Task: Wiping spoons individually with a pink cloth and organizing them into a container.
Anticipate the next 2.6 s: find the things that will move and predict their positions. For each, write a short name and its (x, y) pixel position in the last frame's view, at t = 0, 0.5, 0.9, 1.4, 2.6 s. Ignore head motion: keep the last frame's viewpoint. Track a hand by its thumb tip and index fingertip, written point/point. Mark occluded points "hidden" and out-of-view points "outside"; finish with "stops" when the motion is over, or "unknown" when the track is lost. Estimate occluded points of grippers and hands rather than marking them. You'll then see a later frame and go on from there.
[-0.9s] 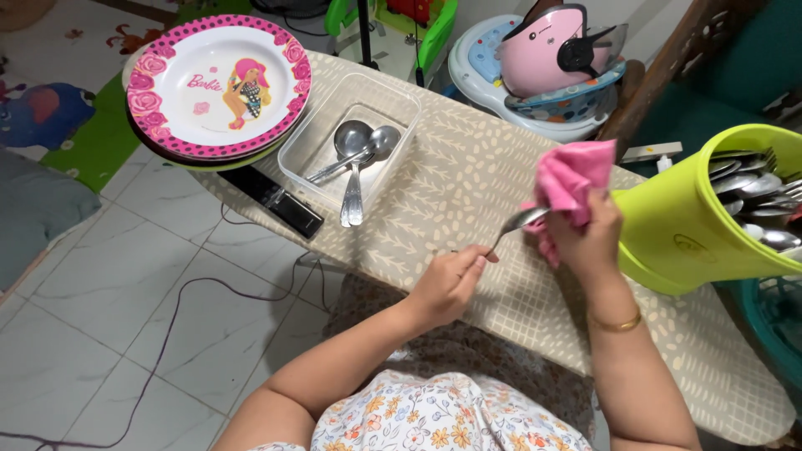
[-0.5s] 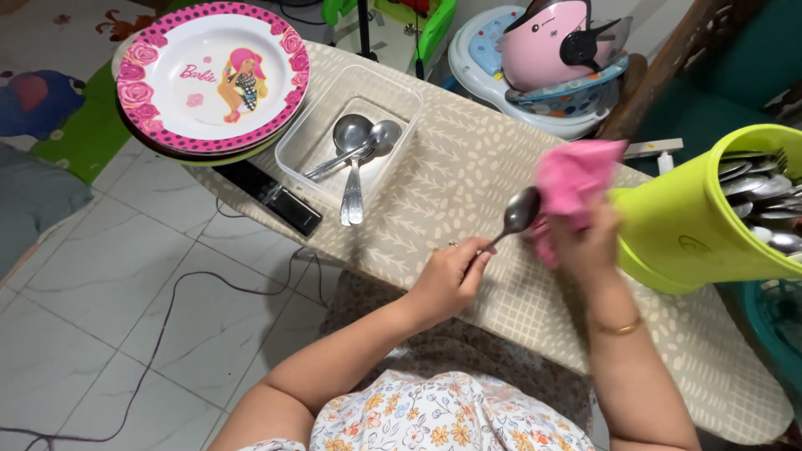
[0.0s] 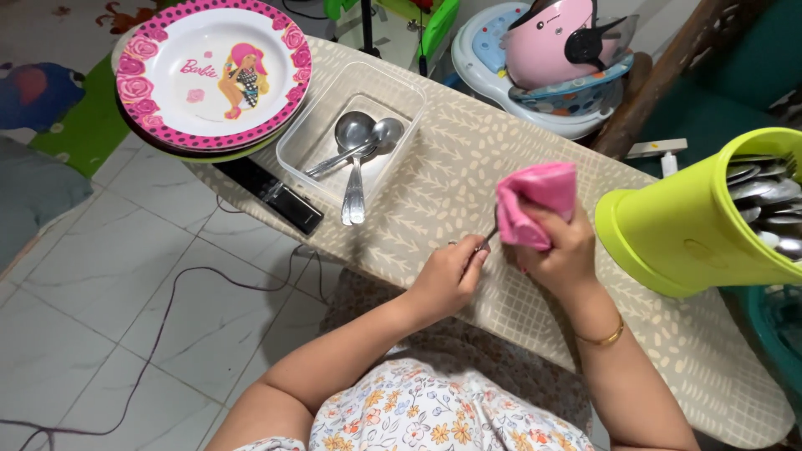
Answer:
pink cloth: (535, 200) (540, 195) (531, 199) (558, 181) (527, 207)
right hand: (522, 225)/(524, 193) (514, 227)/(518, 202) (508, 235)/(509, 207) (530, 211)/(539, 189) (514, 229)/(519, 202)

